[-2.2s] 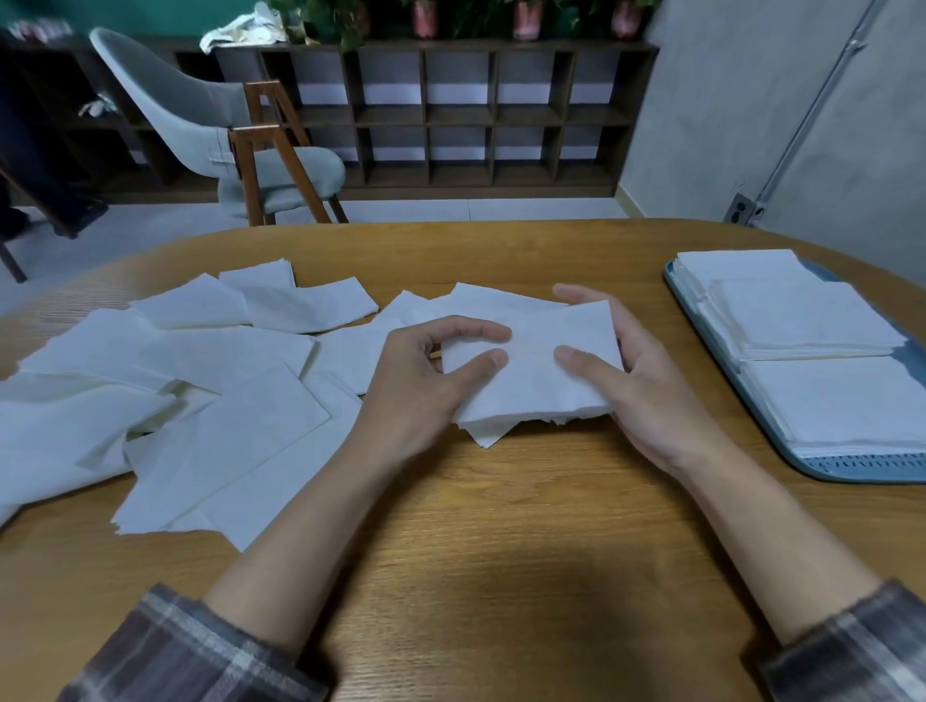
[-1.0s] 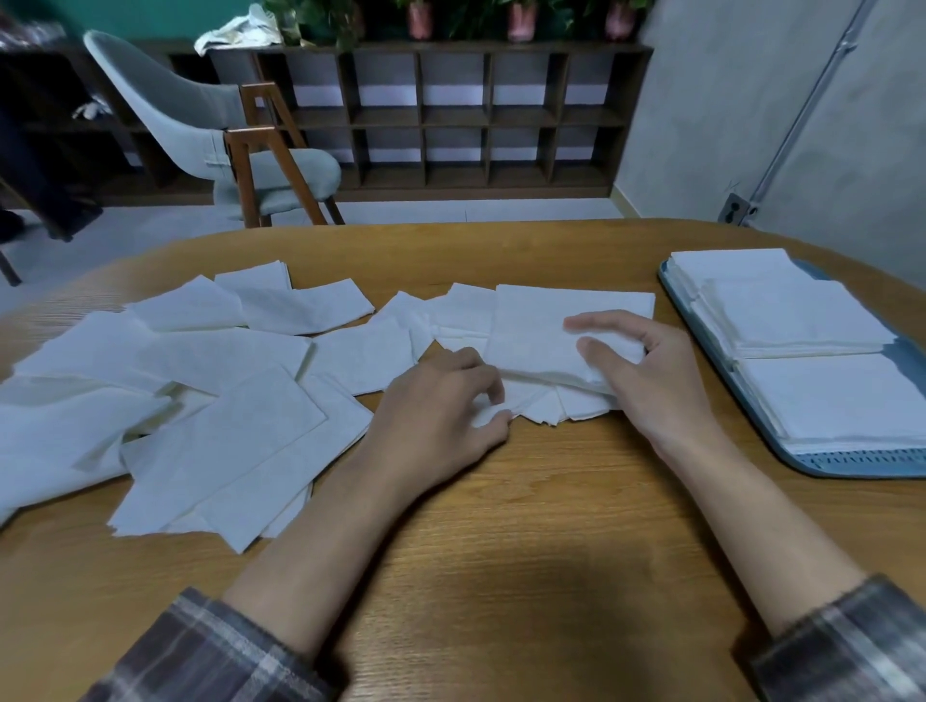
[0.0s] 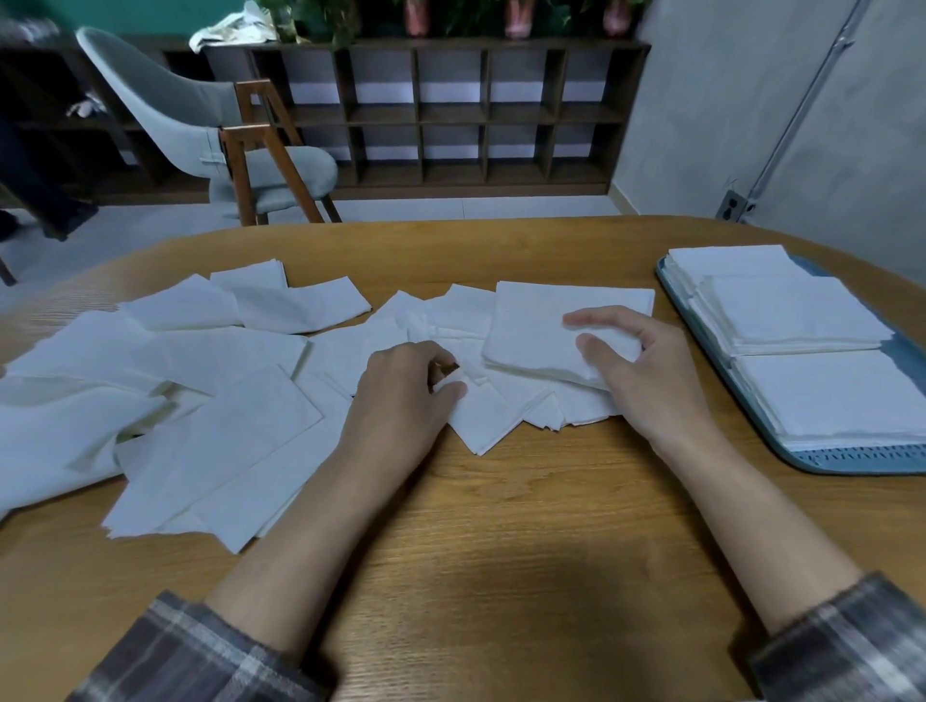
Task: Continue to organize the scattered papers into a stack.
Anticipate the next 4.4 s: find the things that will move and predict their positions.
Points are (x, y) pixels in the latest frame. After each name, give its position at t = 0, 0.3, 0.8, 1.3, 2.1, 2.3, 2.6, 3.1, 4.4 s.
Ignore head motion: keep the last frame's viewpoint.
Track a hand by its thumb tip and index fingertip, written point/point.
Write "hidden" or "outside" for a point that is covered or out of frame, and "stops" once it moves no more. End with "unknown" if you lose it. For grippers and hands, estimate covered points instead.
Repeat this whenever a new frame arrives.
stack of white paper napkins: (564, 333) (568, 323) (576, 318) (573, 311) (554, 298) (556, 301) (559, 317) (522, 301) (521, 346)
white paper napkin: (485, 405) (496, 405) (521, 367) (533, 387) (504, 361) (509, 364) (512, 396) (519, 382) (521, 346)
left hand: (456, 379)/(454, 364) (467, 366)/(469, 372) (472, 354)/(475, 360) (486, 329)/(495, 331) (453, 292)/(474, 306) (470, 308)/(482, 307) (494, 356)/(488, 360) (490, 346)/(497, 347) (480, 323)/(460, 279)
right hand: (585, 338)/(564, 323) (590, 331)/(571, 315) (595, 327)/(579, 310) (589, 331)/(575, 315) (576, 321)/(548, 322) (558, 341)/(548, 345) (550, 347)/(541, 354) (598, 303)/(538, 312) (557, 331)/(548, 292)

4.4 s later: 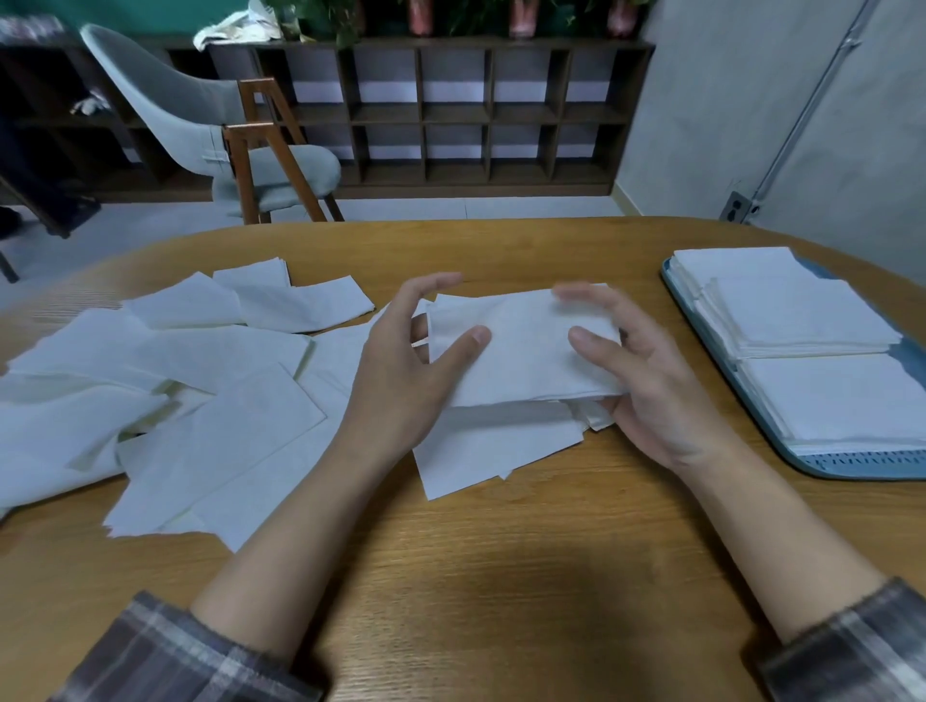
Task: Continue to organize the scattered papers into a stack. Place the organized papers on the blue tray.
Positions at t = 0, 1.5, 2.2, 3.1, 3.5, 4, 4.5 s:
stack of white paper napkins: (527, 347) (548, 323) (525, 376) (526, 360) (524, 376) (530, 375) (749, 349)
white paper napkin: (492, 441) (541, 418) (521, 384) (526, 360) hidden hidden hidden
left hand: (485, 324)/(465, 279) (524, 385)/(523, 397) (492, 339)/(480, 320) (491, 323)/(478, 280) (494, 355)/(504, 340) (510, 378)/(507, 342) (689, 364)/(659, 315)
right hand: (563, 333)/(554, 293) (581, 327)/(558, 326) (544, 351)/(540, 329) (559, 337)/(578, 265) (536, 382)/(530, 333) (545, 383)/(538, 330) (749, 350)/(753, 292)

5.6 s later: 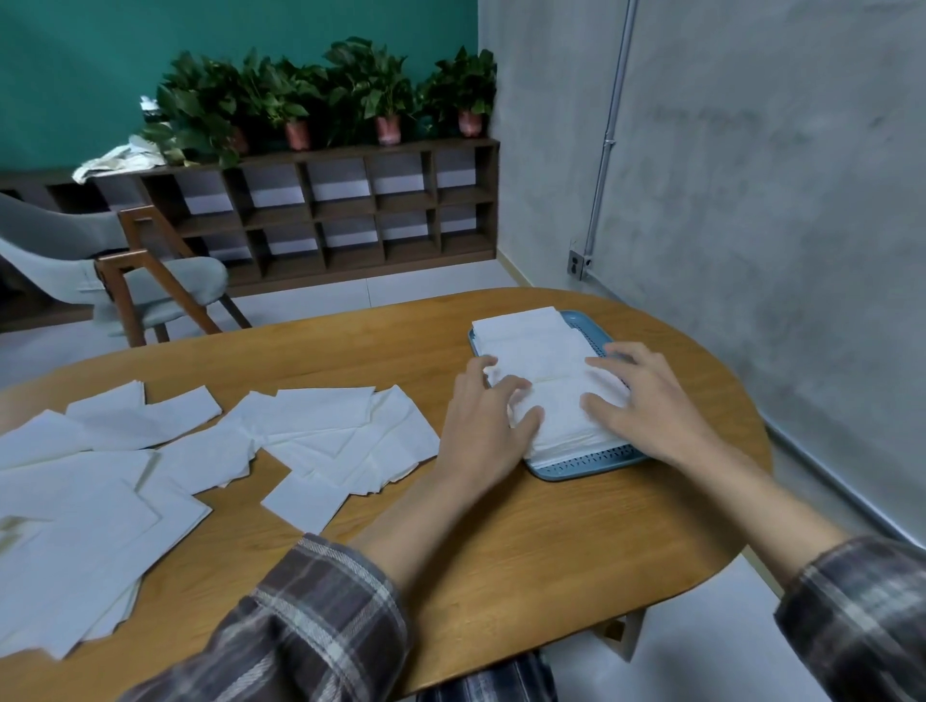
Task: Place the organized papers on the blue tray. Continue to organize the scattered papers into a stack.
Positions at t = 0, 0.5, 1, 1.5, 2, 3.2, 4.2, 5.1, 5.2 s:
small stack of white paper napkins: (318, 410) (318, 410) (318, 410) (318, 410) (287, 425) (278, 421) (314, 391) (331, 392) (336, 386)
white paper napkin: hidden hidden hidden hidden hidden hidden (308, 429) (358, 386) (362, 379)
left hand: (537, 407)/(527, 382) (550, 410)/(524, 368) (536, 386)/(515, 349) (321, 431)/(320, 394) (283, 445)/(297, 445) (263, 414)/(256, 393) (277, 431)/(282, 442) (297, 462)/(295, 442) (285, 445)/(285, 437)
right hand: (584, 396)/(587, 359) (559, 392)/(552, 355) (538, 378)/(533, 337) (385, 421)/(379, 384) (349, 434)/(338, 420) (336, 416)/(324, 409) (353, 384)/(339, 376) (376, 387)/(358, 367) (381, 382)/(364, 360)

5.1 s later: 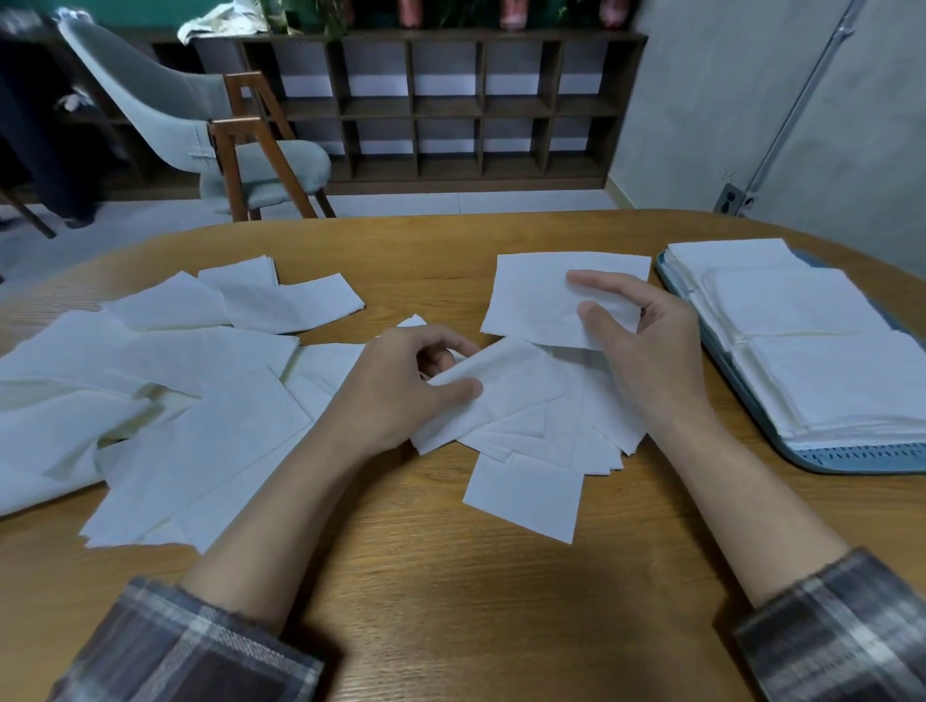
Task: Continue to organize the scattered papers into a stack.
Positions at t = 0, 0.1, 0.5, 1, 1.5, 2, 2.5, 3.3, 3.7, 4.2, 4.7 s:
small stack of white paper napkins: (564, 300) (571, 293) (592, 285) (536, 288) (508, 353) (509, 357) (504, 356) (556, 309) (552, 306) (546, 307) (559, 301)
white paper napkin: (564, 300) (571, 293) (592, 285) hidden hidden hidden hidden hidden hidden hidden hidden
white paper napkin: (492, 388) (490, 380) (484, 376) (508, 359) (508, 353) (509, 357) (504, 356) hidden hidden hidden hidden
white paper napkin: hidden hidden hidden hidden hidden hidden hidden (516, 404) (516, 404) (523, 401) (526, 379)
left hand: (478, 383)/(480, 359) (472, 360)/(474, 351) (471, 342)/(473, 333) (469, 321)/(466, 300) (475, 320)/(468, 305) (471, 323)/(458, 331) (469, 318)/(456, 313) (502, 432)/(509, 400) (544, 443)/(511, 389) (548, 408)/(516, 392) (503, 341)/(505, 355)
right hand: (588, 305)/(572, 274) (596, 300)/(581, 267) (610, 296)/(593, 259) (563, 302)/(530, 322) (540, 318)/(526, 328) (538, 319)/(531, 331) (533, 334)/(524, 299) (589, 309)/(575, 282) (583, 314)/(563, 280) (578, 313)/(556, 283) (597, 318)/(571, 278)

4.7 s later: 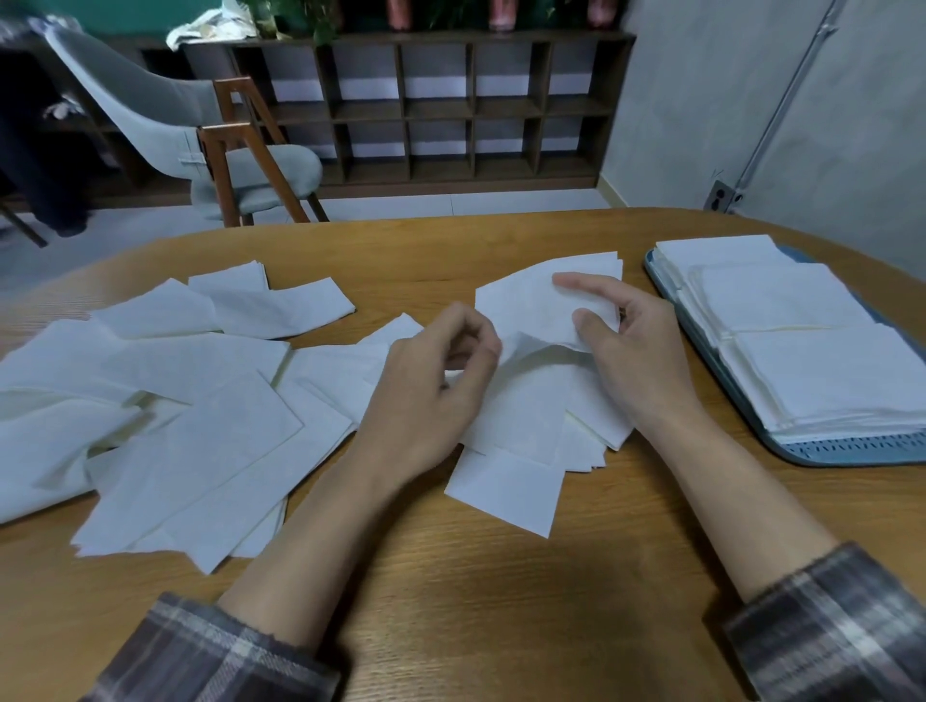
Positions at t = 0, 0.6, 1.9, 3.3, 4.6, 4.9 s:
small stack of white paper napkins: (547, 301) (556, 291) (516, 295) (526, 338) (553, 310) (525, 310)
white paper napkin: (514, 379) (482, 378) (524, 376) (523, 358) hidden hidden
white paper napkin: hidden hidden hidden (476, 424) (493, 396) (491, 402)
left hand: (491, 342)/(493, 355) (449, 288)/(457, 316) (492, 342)/(492, 342) (463, 332)/(475, 313) (502, 380)/(500, 375) (504, 357)/(496, 344)
right hand: (585, 317)/(558, 278) (584, 298)/(559, 272) (575, 289)/(529, 309) (548, 326)/(533, 314) (581, 312)/(564, 278) (544, 310)/(525, 305)

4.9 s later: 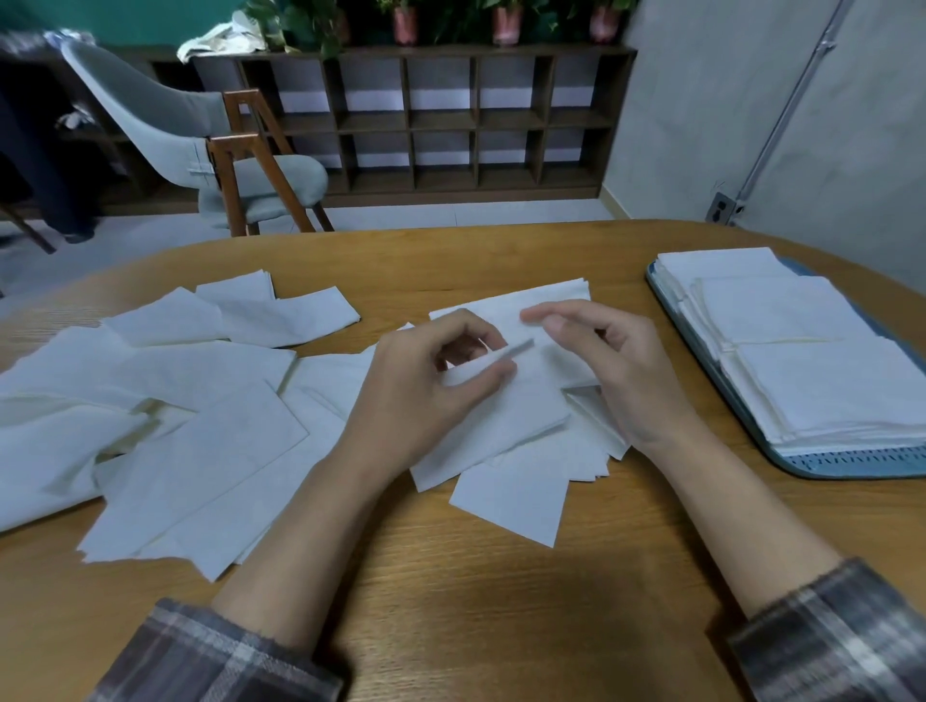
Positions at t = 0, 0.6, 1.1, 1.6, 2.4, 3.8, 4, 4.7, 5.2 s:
small stack of white paper napkins: (528, 321) (502, 367) (500, 373) (508, 366) (552, 333) (525, 321) (499, 369) (510, 369) (529, 345)
white paper napkin: (495, 412) (499, 374) (500, 373) (508, 366) hidden hidden hidden hidden hidden
white paper napkin: hidden hidden hidden hidden (489, 413) (498, 396) (500, 373) (510, 371) (530, 353)
left hand: (507, 367)/(499, 355) (484, 339)/(470, 312) (492, 339)/(477, 316) (480, 331)/(487, 316) (465, 389)/(472, 336) (497, 353)/(483, 352) (473, 333)/(467, 329) (478, 336)/(475, 320) (478, 355)/(467, 310)
right hand: (547, 321)/(528, 317) (519, 351)/(518, 316) (525, 339)/(533, 285) (529, 334)/(551, 274) (575, 326)/(559, 307) (528, 337)/(534, 360) (529, 339)/(524, 329) (531, 340)/(550, 281) (552, 340)/(536, 326)

